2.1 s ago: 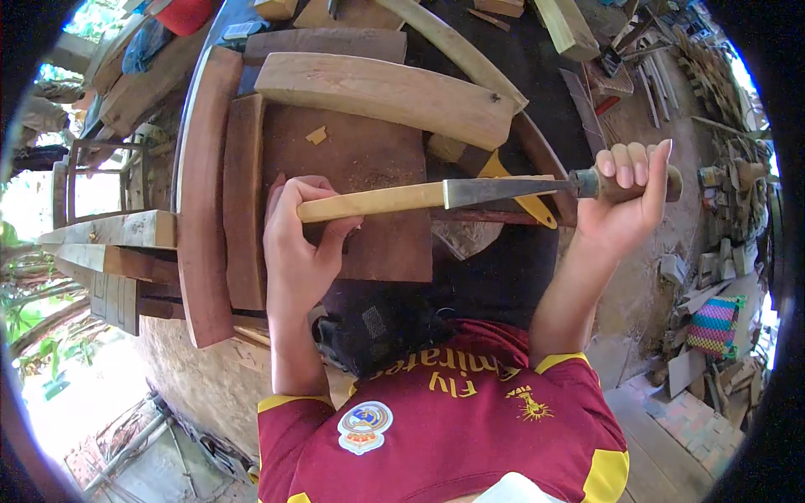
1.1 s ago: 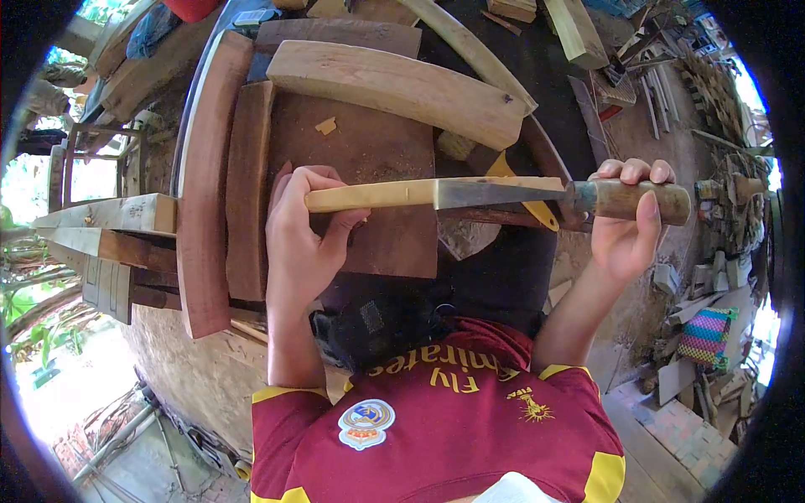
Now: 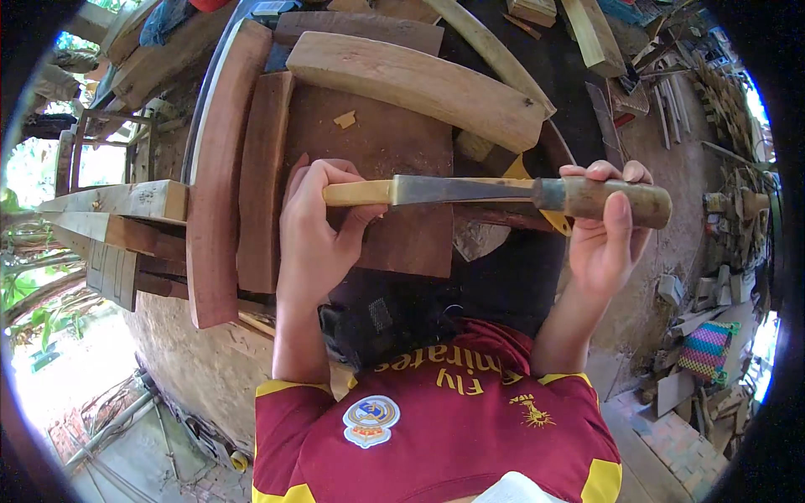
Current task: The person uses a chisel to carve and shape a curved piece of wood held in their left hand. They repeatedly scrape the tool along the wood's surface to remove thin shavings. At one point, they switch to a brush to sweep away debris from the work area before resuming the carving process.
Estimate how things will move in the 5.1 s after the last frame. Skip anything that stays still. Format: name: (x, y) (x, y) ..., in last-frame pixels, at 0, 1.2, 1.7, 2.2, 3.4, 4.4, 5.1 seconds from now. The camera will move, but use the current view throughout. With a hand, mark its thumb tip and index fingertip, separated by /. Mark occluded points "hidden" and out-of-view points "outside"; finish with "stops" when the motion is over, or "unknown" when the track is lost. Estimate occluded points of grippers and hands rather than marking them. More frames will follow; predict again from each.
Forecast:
chisel with wooden handle: (536, 192) (489, 185) (485, 182) (514, 177) (623, 198) (624, 225) (592, 215)
curved yellow wood piece: (380, 192) (434, 196) (434, 196) (429, 193) (441, 187) (448, 204) (447, 200)
left hand: (378, 201)/(353, 187) (382, 199)/(356, 184) (381, 201)/(357, 188) (379, 197)/(359, 190) (371, 201)/(347, 190) (377, 237)/(362, 196) (368, 232)/(361, 189)
right hand: (620, 200)/(632, 168) (564, 182)/(584, 150) (563, 177)/(579, 139) (598, 171)/(605, 146) (682, 207)/(677, 192) (677, 228)/(678, 209) (647, 219)/(652, 200)

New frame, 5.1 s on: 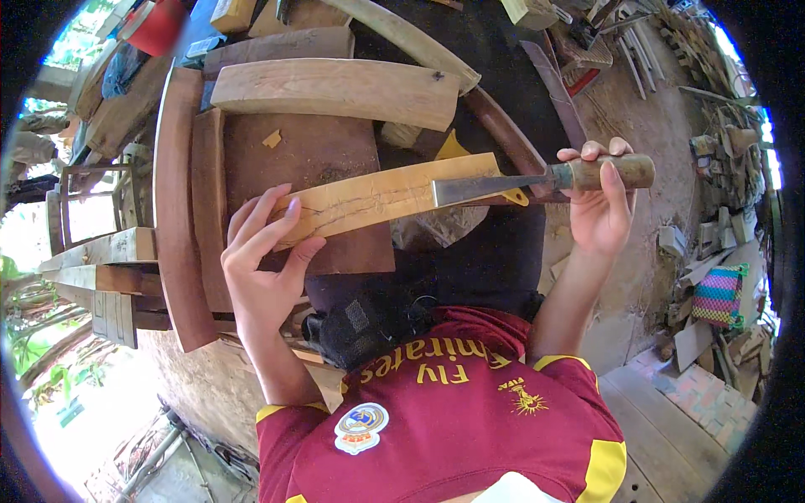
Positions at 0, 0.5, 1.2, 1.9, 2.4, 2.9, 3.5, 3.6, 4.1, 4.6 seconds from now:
chisel with wooden handle: (548, 179) (575, 168) (559, 170) (531, 202) (503, 214) (482, 223) (482, 224) (479, 224) (463, 234) (446, 242)
curved yellow wood piece: (387, 195) (389, 195) (385, 196) (365, 195) (316, 218) (271, 207) (233, 202) (233, 202) (229, 227) (229, 227)
left hand: (316, 242)/(299, 203) (314, 244)/(300, 203) (313, 244)/(300, 204) (312, 254)/(289, 228) (293, 295)/(255, 281) (276, 272)/(245, 266) (260, 250)/(240, 250) (258, 245)/(241, 245) (266, 326)/(244, 337) (273, 299)/(259, 310)
right hand: (612, 170)/(615, 148) (637, 164)/(637, 146) (622, 163)/(622, 142) (623, 246)/(600, 199) (600, 249)/(576, 202) (584, 257)/(553, 206) (581, 254)/(552, 205) (580, 256)/(550, 207) (564, 266)/(539, 217) (549, 274)/(523, 223)

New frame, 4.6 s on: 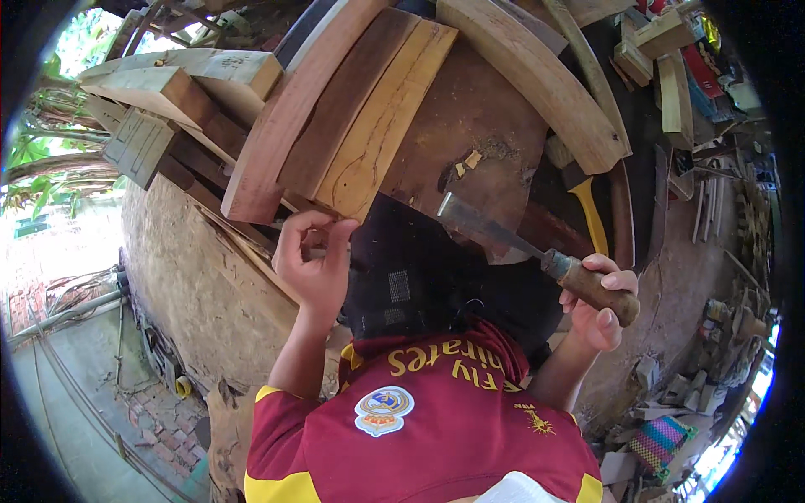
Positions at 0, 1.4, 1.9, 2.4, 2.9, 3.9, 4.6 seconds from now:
chisel with wooden handle: (543, 258) (485, 250) (458, 232) (462, 224) (453, 207) (452, 224) (491, 224)
curved yellow wood piece: (386, 119) (385, 112) (390, 107) (389, 104) (391, 104) (388, 105) (394, 112)
left hand: (346, 217)/(327, 219) (353, 203)/(372, 204) (352, 200)/(369, 204) (341, 199)/(361, 187) (352, 191)/(365, 190) (351, 189)/(363, 188) (354, 200)/(364, 190)
right hand: (609, 324)/(608, 276) (542, 307)/(559, 268) (516, 287)/(530, 249) (516, 279)/(530, 244) (504, 261)/(522, 222) (492, 273)/(512, 236) (548, 274)/(557, 236)

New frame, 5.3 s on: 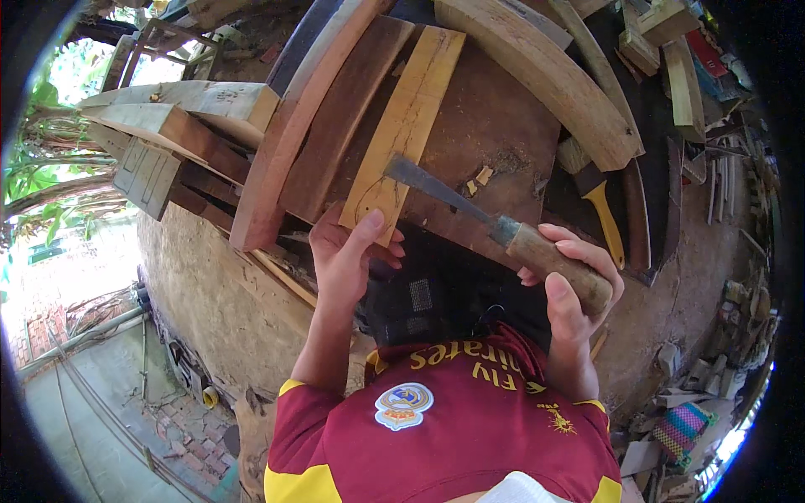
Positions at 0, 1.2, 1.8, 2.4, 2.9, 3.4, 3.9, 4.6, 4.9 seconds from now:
chisel with wooden handle: (501, 228) (559, 233) (628, 248) (636, 262) (639, 263) (535, 270) (288, 266) (220, 286) (169, 343)
curved yellow wood piece: (404, 130) (390, 123) (409, 120) (409, 120) (409, 120) (409, 120) (409, 120) (343, 161) (232, 199)
yellow-handled paintbrush: (594, 190) (594, 190) (594, 190) (594, 190) (594, 190) (594, 190) (594, 190) (645, 239) (606, 162)
left hand: (375, 213)/(379, 202) (367, 206)/(364, 203) (451, 186)/(478, 168) (453, 174)/(464, 158) (414, 211)/(422, 196) (434, 349)/(439, 293) (332, 244)/(331, 273) (264, 245)/(256, 275) (183, 305)/(190, 311)
right hand: (550, 280)/(563, 243) (593, 305)/(609, 270) (645, 314)/(655, 283) (646, 325)/(656, 297) (648, 325)/(659, 298) (563, 336)/(584, 301) (611, 248)/(631, 225) (689, 251)/(688, 243) (617, 158)/(637, 150)

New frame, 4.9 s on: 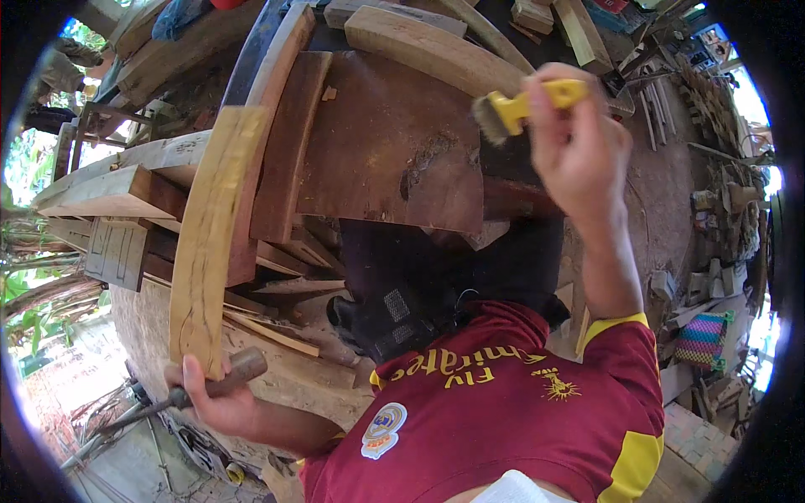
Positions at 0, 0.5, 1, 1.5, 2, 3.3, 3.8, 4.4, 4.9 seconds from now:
chisel with wooden handle: (176, 399) (177, 423) (177, 439) (177, 437) (176, 440) (170, 462) stops
curved yellow wood piece: (209, 236) (179, 274) (167, 295) (171, 293) (170, 296) (134, 317) (127, 325) (138, 330) (138, 329)
yellow-handled paintbrush: (518, 108) (426, 63) (334, 101) (335, 166) (457, 101) (467, 173) (426, 245) (397, 225) (343, 252)
left hand: (182, 357)/(190, 363) (167, 402)/(162, 382) (165, 419)/(161, 397) (162, 417)/(161, 399) (161, 419)/(166, 407) (147, 452)/(150, 439) (144, 458)/(154, 453) (146, 456)/(155, 449) (147, 453)/(151, 442)
right hand: (525, 101)/(540, 89) (408, 83)/(427, 63) (345, 117)/(336, 98) (367, 205)/(347, 194) (436, 113)/(454, 98) (460, 225)/(458, 224) (420, 254)/(422, 246) (393, 252)/(388, 241) (359, 252)/(351, 241)

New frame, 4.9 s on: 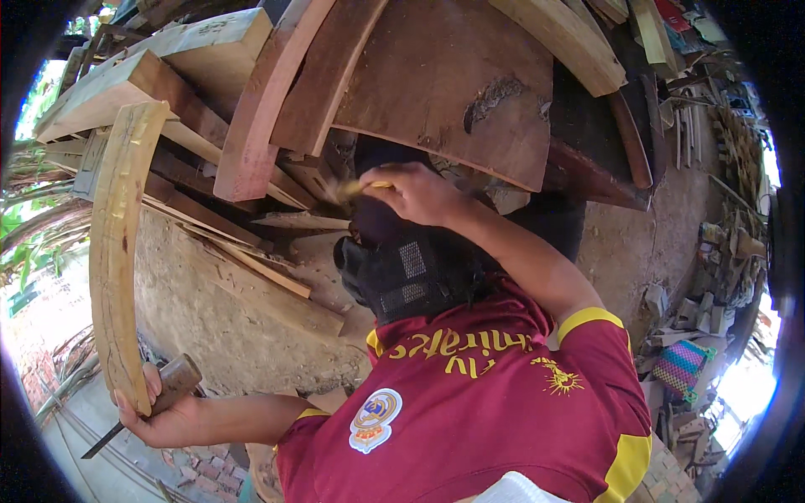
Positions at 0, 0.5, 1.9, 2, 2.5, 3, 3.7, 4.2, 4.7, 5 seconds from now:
chisel with wooden handle: (136, 412) (134, 402) (128, 405) (128, 406) (127, 405) (128, 415) (145, 329) (117, 389) (153, 475) (144, 453)
curved yellow wood piece: (113, 251) (118, 241) (119, 233) (117, 234) (122, 234) (119, 241) (257, 156) (164, 167) (104, 276) (137, 246)
yellow-handled paintbrush: (358, 187) (376, 202) (407, 182) (411, 165) (429, 192) (357, 157) (563, 106) (442, 11) (356, 200) outside
left hand: (114, 401)/(120, 387) (111, 390)/(118, 376) (104, 394)/(111, 377) (105, 396)/(112, 378) (105, 396)/(113, 377) (108, 406)/(107, 379) (147, 310)/(145, 289) (108, 351)/(114, 349) (123, 451)/(133, 448) (118, 425)/(134, 427)
right hand: (376, 190)/(369, 177) (398, 195)/(395, 186) (438, 174)/(437, 167) (431, 164)/(431, 158) (453, 174)/(450, 164) (369, 176)/(364, 168) (603, 173)/(607, 155) (467, 58)/(466, 41) (408, 224)/(400, 209) outside

